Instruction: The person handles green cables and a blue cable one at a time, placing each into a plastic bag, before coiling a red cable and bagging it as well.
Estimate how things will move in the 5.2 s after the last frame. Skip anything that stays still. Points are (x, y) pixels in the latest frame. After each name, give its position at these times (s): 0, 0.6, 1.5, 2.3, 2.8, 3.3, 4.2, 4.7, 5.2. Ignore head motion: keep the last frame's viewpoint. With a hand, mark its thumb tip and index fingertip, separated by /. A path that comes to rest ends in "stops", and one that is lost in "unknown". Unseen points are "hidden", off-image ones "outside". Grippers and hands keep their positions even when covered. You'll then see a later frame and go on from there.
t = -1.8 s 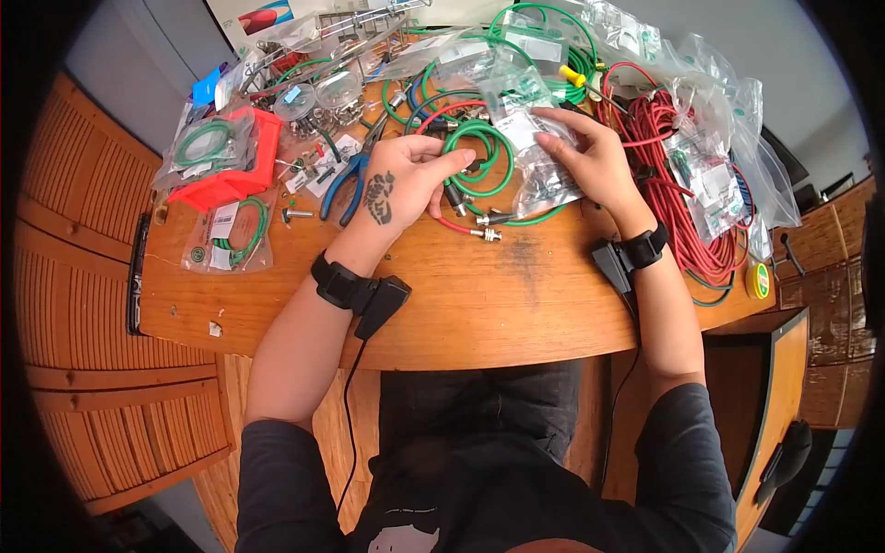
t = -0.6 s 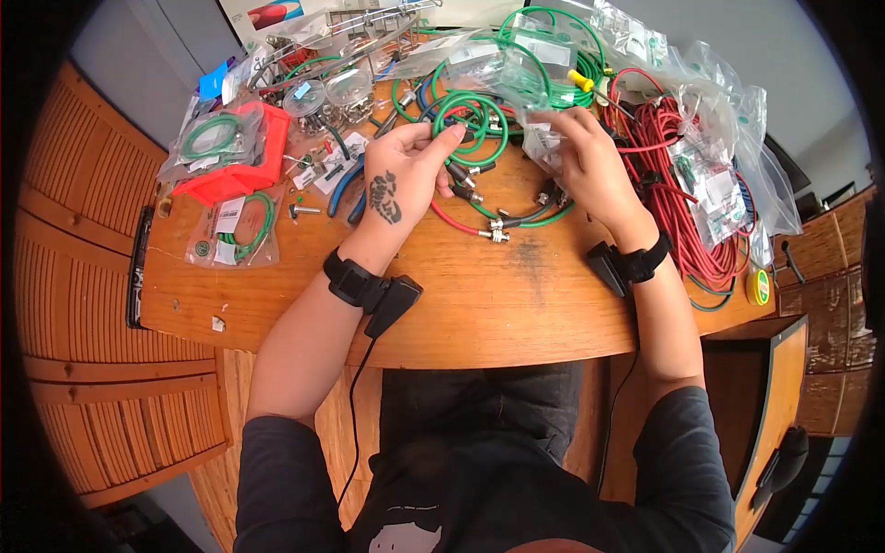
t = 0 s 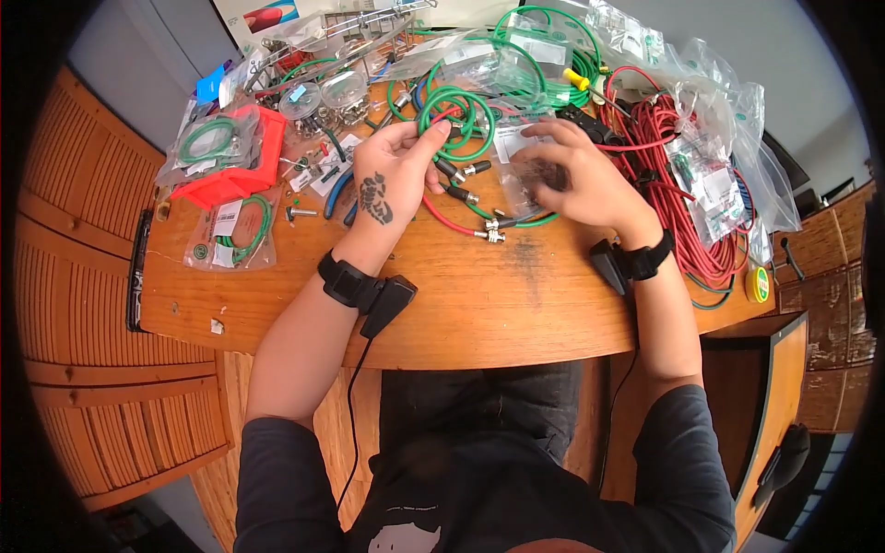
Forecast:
green cable with connectors: (456, 124) (429, 106) (467, 138) (480, 126) (482, 124) (488, 163) (475, 157) (482, 166) (486, 167)
clear plastic bag with green logo: (530, 166) (575, 139) (514, 229) (508, 206) (516, 194) (527, 185) (511, 199) (522, 219) (522, 221)
left hand: (450, 127)/(444, 139) (412, 109)/(418, 119) (455, 134)/(451, 147) (469, 137)/(472, 141) (473, 138)/(473, 139) (470, 167)/(473, 153) (463, 158)/(453, 136) (476, 169)/(468, 150) (474, 164)/(479, 159)
right hand: (548, 185)/(525, 151) (640, 97)/(639, 60) (537, 198)/(516, 184) (533, 175)/(532, 166) (529, 173)/(535, 164) (540, 167)/(535, 156) (533, 185)/(527, 179) (529, 181)/(523, 171) (530, 184)/(520, 171)

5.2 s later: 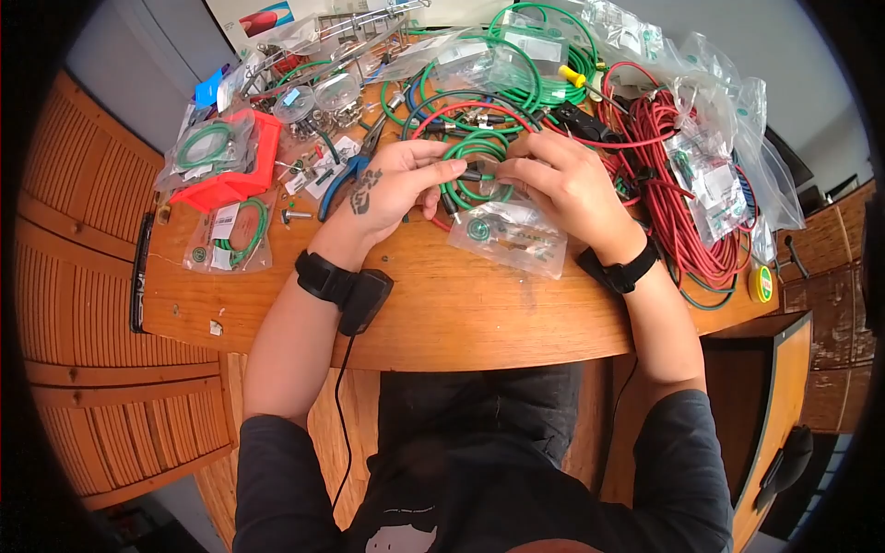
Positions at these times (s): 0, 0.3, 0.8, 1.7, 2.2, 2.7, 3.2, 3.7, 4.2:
green cable with connectors: (477, 167) (483, 143) (485, 150) (487, 177) (488, 186) (492, 190) (495, 189) (490, 184) (490, 182)
clear plastic bag with green logo: (514, 221) (528, 199) (536, 191) stops
left hand: (464, 165)/(471, 160) (460, 154)/(462, 125) (465, 162)/(459, 115) (477, 173)/(482, 119) (473, 184)/(483, 145) (474, 185)/(486, 152) (477, 183)/(489, 152) (474, 178)/(483, 149) (471, 178)/(478, 146)
right hand: (522, 184)/(511, 171) (516, 150)/(592, 64) (542, 130)/(534, 116) (524, 149)/(522, 113) (518, 167)/(512, 116) (519, 171)/(509, 120) (527, 161)/(514, 120) (524, 162)/(516, 139) (528, 150)/(525, 138)

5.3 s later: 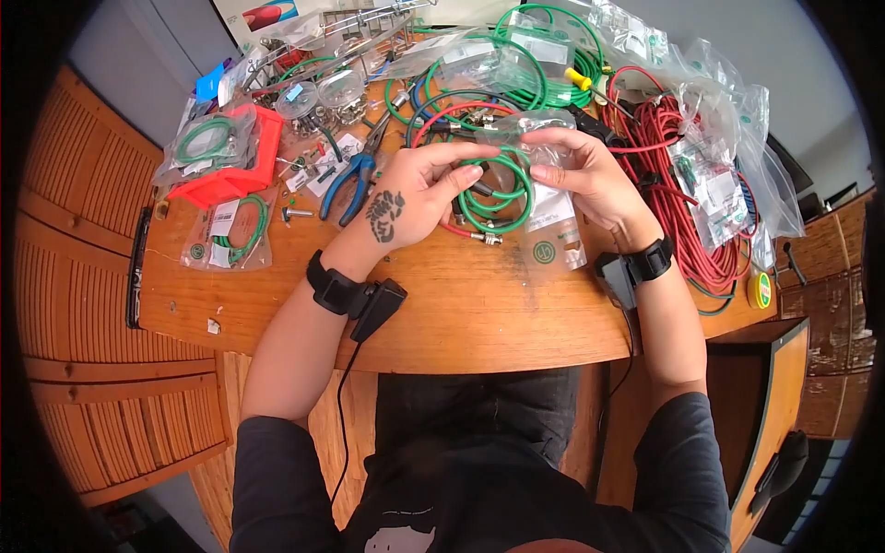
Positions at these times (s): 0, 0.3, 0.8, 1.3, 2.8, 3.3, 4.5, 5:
green cable with connectors: (494, 192) (494, 191) (493, 195) (491, 181) (487, 149) (506, 213) (513, 207) (518, 219)
clear plastic bag with green logo: (543, 194) (541, 198) (539, 203) (533, 192) (505, 168) (500, 219) (501, 215) (506, 224)
left hand: (477, 173)/(490, 155) (480, 172)/(491, 151) (477, 176)/(485, 155) (478, 158)/(470, 139) (456, 137)/(447, 130) (491, 203)/(488, 187) (491, 179)/(497, 159) (499, 181)/(500, 167)
right hand: (535, 170)/(522, 140) (529, 182)/(514, 144) (523, 200)/(513, 125) (509, 202)/(500, 127) (515, 166)/(563, 85) (528, 160)/(518, 132) (526, 147)/(518, 127) (525, 152)/(514, 135)

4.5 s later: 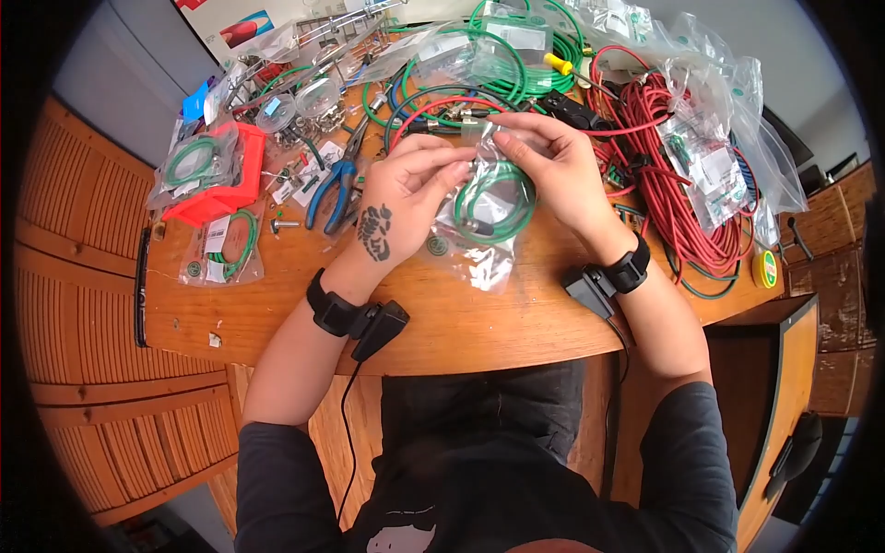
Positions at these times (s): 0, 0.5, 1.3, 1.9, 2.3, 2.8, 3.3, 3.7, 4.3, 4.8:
green cable with connectors: (494, 202) (499, 213) (450, 191) (196, 262) (219, 247) stops
clear plastic bag with green logo: (483, 210) (489, 219) (440, 200) (194, 270) (222, 257) stops
green cable with connectors: (465, 61) (465, 61) (465, 61) (465, 61) (465, 61) (465, 61) (474, 4) (469, 12) (411, 108) (476, 55)
left hand: (466, 175)/(471, 154) (474, 177)/(475, 161) (435, 165)/(430, 124) (178, 268)/(178, 262) (183, 246)/(162, 236) (380, 92)/(362, 80) outside outside outside (367, 72)/(360, 81)
right hand: (500, 139)/(491, 119) (499, 144)/(487, 128) (530, 126)/(490, 103) (538, 135)/(493, 110) (564, 109)/(543, 90) (571, 113)/(568, 117) (559, 103)/(572, 89) (550, 104)/(548, 95) (634, 81)/(617, 82) (571, 91)/(534, 95)

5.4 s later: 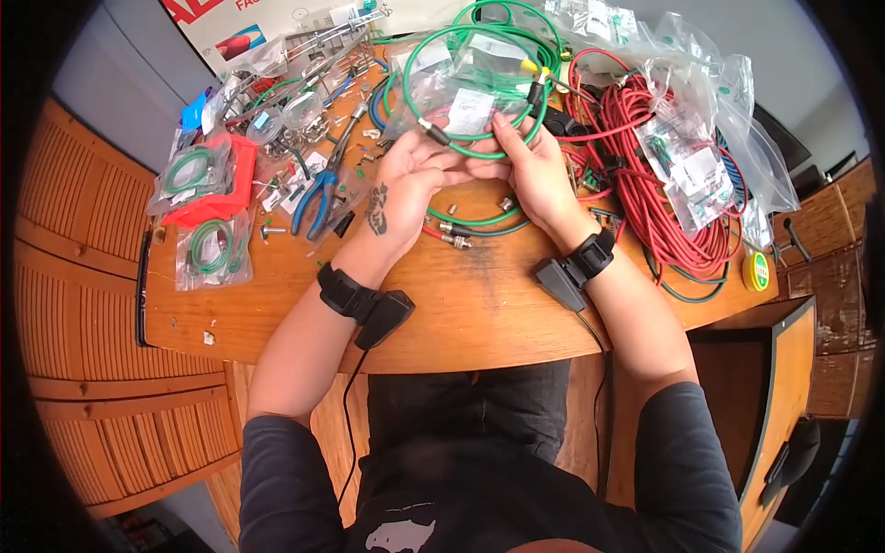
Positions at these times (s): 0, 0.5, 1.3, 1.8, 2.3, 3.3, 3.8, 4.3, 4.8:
green cable with connectors: (473, 90) (480, 83) (424, 97) (465, 192) (484, 218) (463, 179) (474, 154) (483, 136) (455, 132)
left hand: (454, 154)/(456, 124) (423, 127)/(426, 128) (308, 113)/(308, 105) (430, 139)/(437, 126) (457, 195)/(484, 186) (428, 146)/(424, 139) (439, 141)/(431, 158) (456, 153)/(459, 160) (428, 136)/(435, 136)
right hand: (501, 118)/(487, 127) (505, 115)/(485, 127) (495, 127)/(475, 127) (487, 130)/(497, 168) (477, 141)/(480, 182) (485, 145)/(469, 146) (504, 120)/(489, 121) (520, 111)/(511, 103) (493, 127)/(484, 121)

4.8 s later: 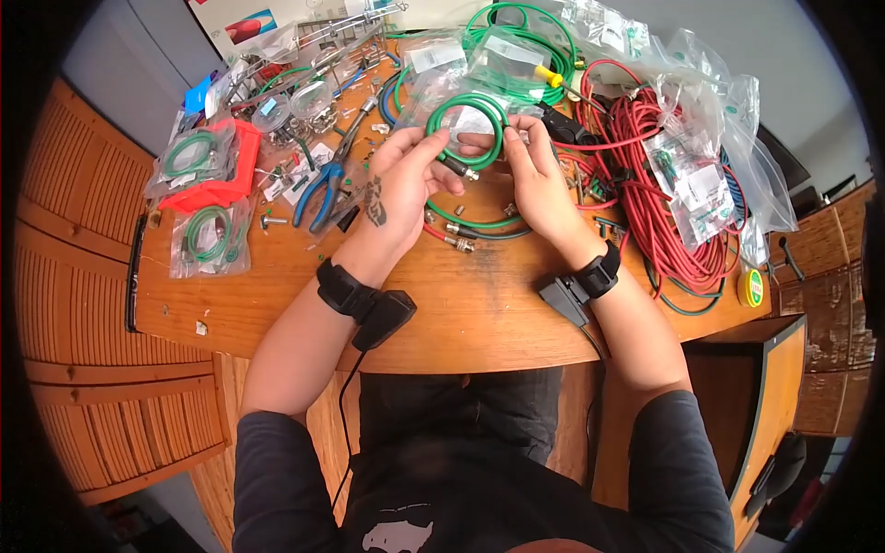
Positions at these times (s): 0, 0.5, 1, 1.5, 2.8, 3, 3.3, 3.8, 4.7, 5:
green cable with connectors: (466, 133) (456, 127) (467, 117) (478, 123) (395, 91) (396, 83) (393, 73) (432, 79) (425, 78) (449, 86)
clear plastic bag with barcode label: (465, 109) (465, 109) (465, 109) (465, 109) (450, 128) (463, 115) (479, 120) (478, 157) (477, 151) (481, 147)
left hand: (443, 135)/(450, 136) (432, 121)/(430, 119) (438, 128)/(442, 128) (453, 135)/(446, 139) (386, 106)/(397, 112) (385, 102)/(398, 105) (378, 99)/(396, 97) (418, 105)/(423, 109) (411, 107)/(414, 100) (428, 117)/(427, 101)
right hand: (509, 130)/(498, 123) (485, 155)/(483, 151) (497, 140)/(486, 142) (491, 148)/(476, 136) (500, 169)/(495, 152) (517, 131)/(520, 120) (543, 116)/(538, 110) (529, 137)/(522, 121) (520, 160)/(513, 134) (533, 146)/(518, 133)

